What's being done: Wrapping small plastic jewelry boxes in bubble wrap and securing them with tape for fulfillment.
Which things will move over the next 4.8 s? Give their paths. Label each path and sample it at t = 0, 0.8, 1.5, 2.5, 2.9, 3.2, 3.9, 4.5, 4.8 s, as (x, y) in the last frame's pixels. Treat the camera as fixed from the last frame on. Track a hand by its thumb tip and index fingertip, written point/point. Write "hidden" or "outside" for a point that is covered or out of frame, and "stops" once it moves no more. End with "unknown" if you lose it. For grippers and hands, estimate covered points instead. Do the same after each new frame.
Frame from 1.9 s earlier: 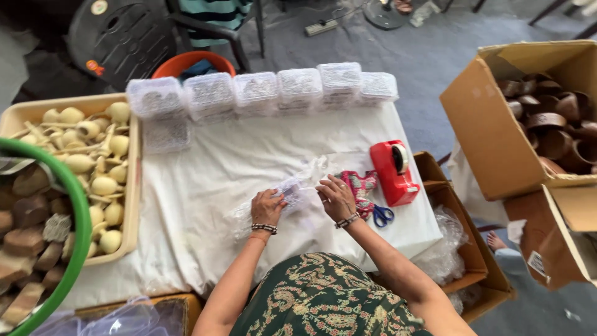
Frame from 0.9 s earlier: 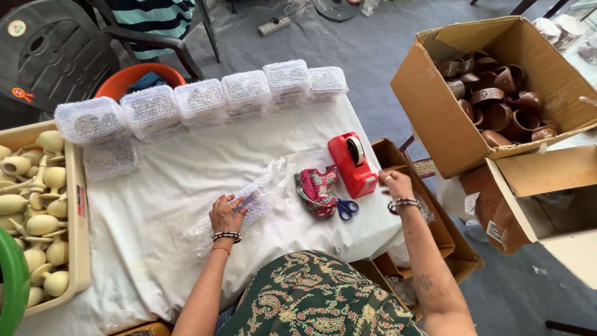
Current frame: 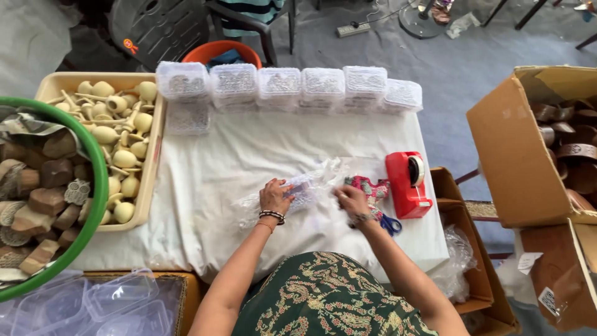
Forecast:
strip of clear tape: (335, 190) (295, 183) (297, 187) hidden hidden hidden hidden hidden hidden
left hand: (293, 199)/(292, 188) (292, 200)/(292, 185) (289, 197)/(296, 181) (292, 196)/(293, 181) (292, 196)/(293, 180) (292, 195)/(293, 180) (291, 195)/(293, 179) (287, 189)/(290, 175) (288, 188)/(285, 172)
right hand: (335, 190)/(334, 194) (296, 172)/(298, 177) (302, 185)/(299, 188) (301, 195)/(301, 199) (300, 198)/(307, 206) (301, 198)/(310, 205) (304, 212)/(293, 191) stops

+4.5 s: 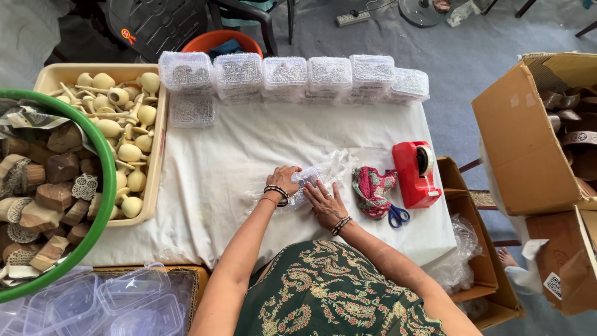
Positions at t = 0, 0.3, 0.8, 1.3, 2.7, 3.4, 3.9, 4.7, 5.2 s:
clear plastic jewelry box in bubble wrap: (302, 185) (302, 185) (298, 189) stops
strip of clear tape: hidden hidden hidden hidden hidden hidden hidden (425, 183) (424, 203)
left hand: (297, 185)/(299, 171) (298, 184)/(294, 168) (283, 198)/(279, 191) (298, 199)/(286, 178) (283, 194)/(277, 181) (287, 195)/(282, 191) (282, 196)/(276, 190) stops
right hand: (316, 208)/(305, 188) (315, 208)/(305, 188) (315, 208)/(304, 188) (312, 209)/(304, 189) (296, 200)/(288, 187) (304, 190)/(298, 182) (437, 175)/(439, 174) (429, 182)/(426, 188) (424, 203)/(420, 209)

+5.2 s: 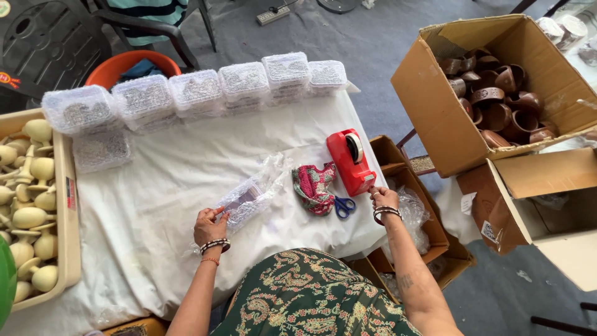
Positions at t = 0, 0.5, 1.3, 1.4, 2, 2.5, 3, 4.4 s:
strip of clear tape: (370, 188) (377, 197) (233, 205) (236, 204) (235, 199) (237, 207) hidden hidden
left hand: (228, 215)/(222, 209) (233, 214)/(226, 208) (235, 213)/(229, 209) (234, 212)/(230, 209) (235, 213)/(230, 208) (235, 213)/(230, 208) (236, 213)/(232, 206) (233, 212)/(230, 199)
right hand: (370, 188)/(369, 193) (376, 192)/(378, 198) (232, 199)/(235, 205) (233, 196)/(238, 201) (233, 191)/(234, 196) (242, 202)/(244, 205) (251, 201)/(253, 207) (239, 201)/(244, 205)

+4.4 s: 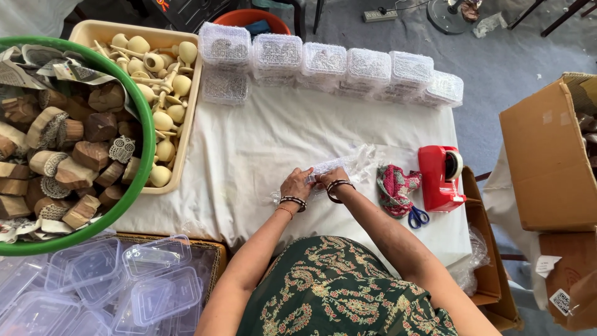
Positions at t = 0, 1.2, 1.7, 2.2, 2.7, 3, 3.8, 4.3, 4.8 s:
left hand: (312, 183)/(312, 170) (314, 183)/(311, 173) (310, 183)/(310, 171) (303, 182)/(297, 172) (293, 202)/(293, 191) (288, 203)/(286, 196) (306, 212)/(295, 202) (295, 201)/(287, 197) (297, 220)/(291, 217)
right hand: (315, 175)/(318, 180) (316, 187)/(324, 200) (330, 197)/(335, 205) (330, 191)/(329, 188) (324, 196)/(325, 185) (327, 210)/(321, 200) (320, 223)/(320, 215) (314, 204)/(309, 179) (313, 202)/(308, 178)

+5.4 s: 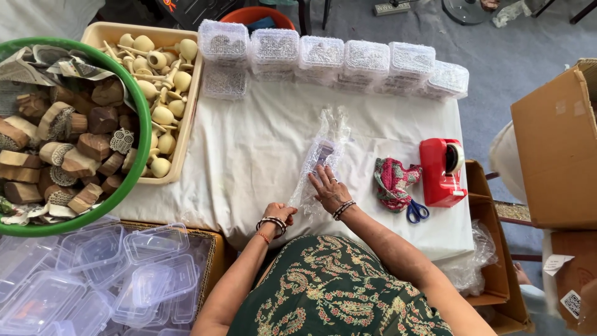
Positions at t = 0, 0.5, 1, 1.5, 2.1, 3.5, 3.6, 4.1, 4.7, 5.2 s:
blue-handled scissors: (415, 209) (415, 209) (415, 209) (415, 209) (415, 209) (415, 209) (415, 209) (415, 211) (412, 222) (389, 242)
left hand: (296, 209)/(293, 214) (297, 204)/(292, 212) (275, 190)/(279, 178) (311, 210)/(321, 197) (317, 213)/(319, 206) (314, 215)/(318, 214) (314, 219)/(316, 214) (346, 182)/(322, 145) (316, 179)/(293, 149) (288, 183)/(282, 184)
right hand: (315, 197)/(310, 172) (315, 197)/(310, 172) (324, 193)/(320, 177) (345, 211)/(336, 201) (326, 219)/(322, 209) (358, 206)/(360, 204) (391, 203)/(393, 202) (411, 218)/(421, 207) (411, 231)/(424, 217) (396, 250)/(393, 250)

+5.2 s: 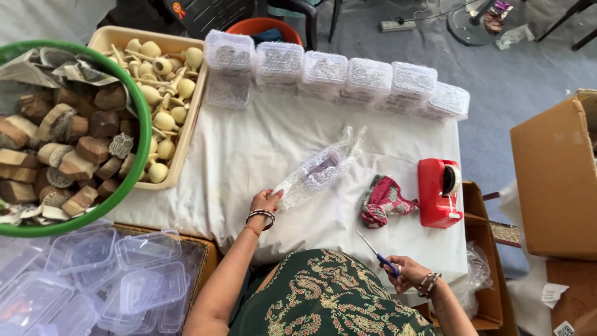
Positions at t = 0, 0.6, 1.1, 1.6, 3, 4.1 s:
blue-handled scissors: (380, 258) (324, 225) (312, 216) (314, 217) (307, 220) (412, 235)
left hand: (282, 192)/(277, 193) (291, 194)/(284, 199) (297, 205)/(293, 211) (291, 192)/(279, 187) (269, 224)/(266, 227) (329, 185)/(302, 155)
right hand: (386, 266)/(383, 266) (329, 231)/(323, 237) (315, 219)/(310, 227) (317, 223)/(312, 227) (318, 232)/(308, 228) (409, 245)/(420, 233)

